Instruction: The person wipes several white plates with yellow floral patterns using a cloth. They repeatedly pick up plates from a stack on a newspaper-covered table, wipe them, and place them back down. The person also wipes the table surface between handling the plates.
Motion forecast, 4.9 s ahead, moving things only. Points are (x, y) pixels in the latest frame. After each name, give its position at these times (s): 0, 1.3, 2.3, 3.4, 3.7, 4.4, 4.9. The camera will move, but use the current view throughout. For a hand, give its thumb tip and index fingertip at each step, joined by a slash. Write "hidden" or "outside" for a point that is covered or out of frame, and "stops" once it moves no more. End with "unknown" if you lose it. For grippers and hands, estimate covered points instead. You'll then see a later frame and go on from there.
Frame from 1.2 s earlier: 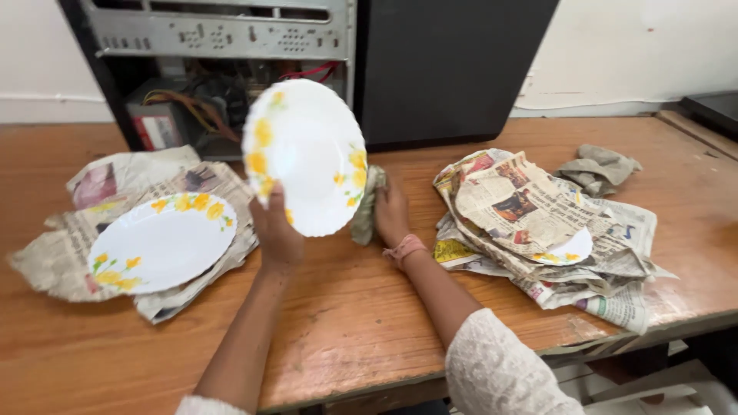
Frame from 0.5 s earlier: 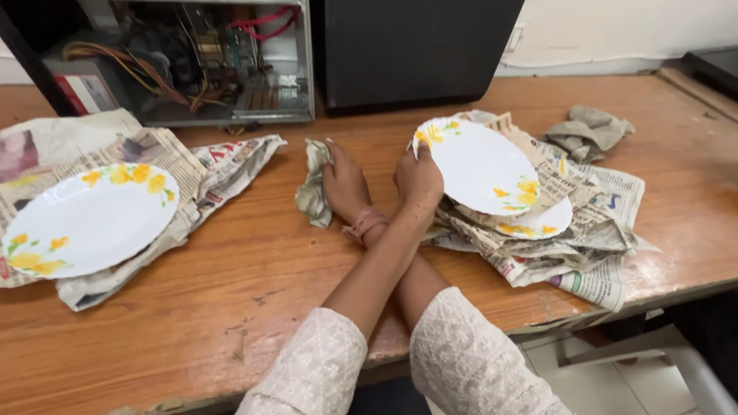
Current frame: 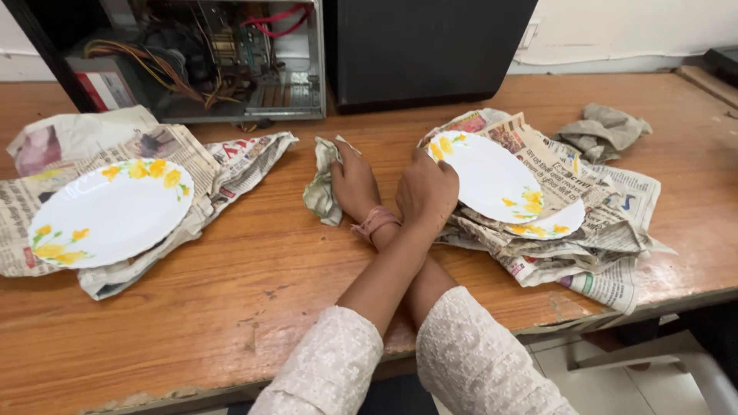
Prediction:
white plate with yellow flowers: (485, 175) (468, 189) stops
white plate with yellow flowers: (112, 212) (135, 208) (185, 95) (283, 131) (280, 158) (274, 128) (235, 134)
pale green wiping cloth: (323, 182) (326, 180) (293, 152) (338, 136) (252, 168) (244, 142) (333, 90)
yellowed newspaper sheet: (104, 173) (104, 173) (99, 172) (216, 25) (216, 25) (216, 25) (251, 28)
left hand: (441, 158)/(422, 162) (215, 178)/(198, 182) (178, 119)/(206, 125) (198, 124)/(233, 138) (190, 128)/(250, 123) (199, 128)/(243, 117) (143, 141)/(179, 120)
right hand: (333, 159)/(331, 138) (329, 158)/(329, 139) (303, 152)/(298, 116) (335, 115)/(324, 110) (273, 199)/(253, 174) (268, 175)/(234, 129) (321, 48)/(364, 34)

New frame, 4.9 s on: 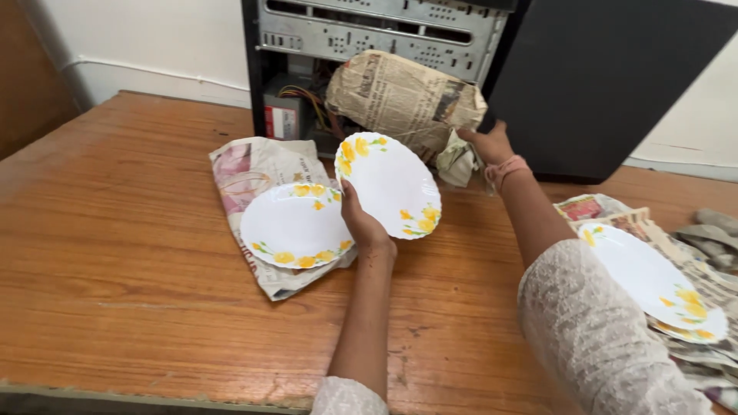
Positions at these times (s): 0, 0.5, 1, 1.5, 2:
white plate with yellow flowers: (389, 184) (384, 189) (468, 163) (639, 264) (645, 271)
pale green wiping cloth: (458, 159) (506, 157) outside outside outside
yellowed newspaper sheet: (404, 101) (434, 107) (618, 262) (717, 278) (723, 277)
left hand: (340, 181)/(355, 167) (333, 189)/(352, 174) (392, 169)/(411, 163) (601, 227)/(597, 240) (599, 241)/(574, 241)
right hand: (460, 126)/(494, 120) (519, 117)/(523, 113) (735, 318)/(728, 310) outside outside

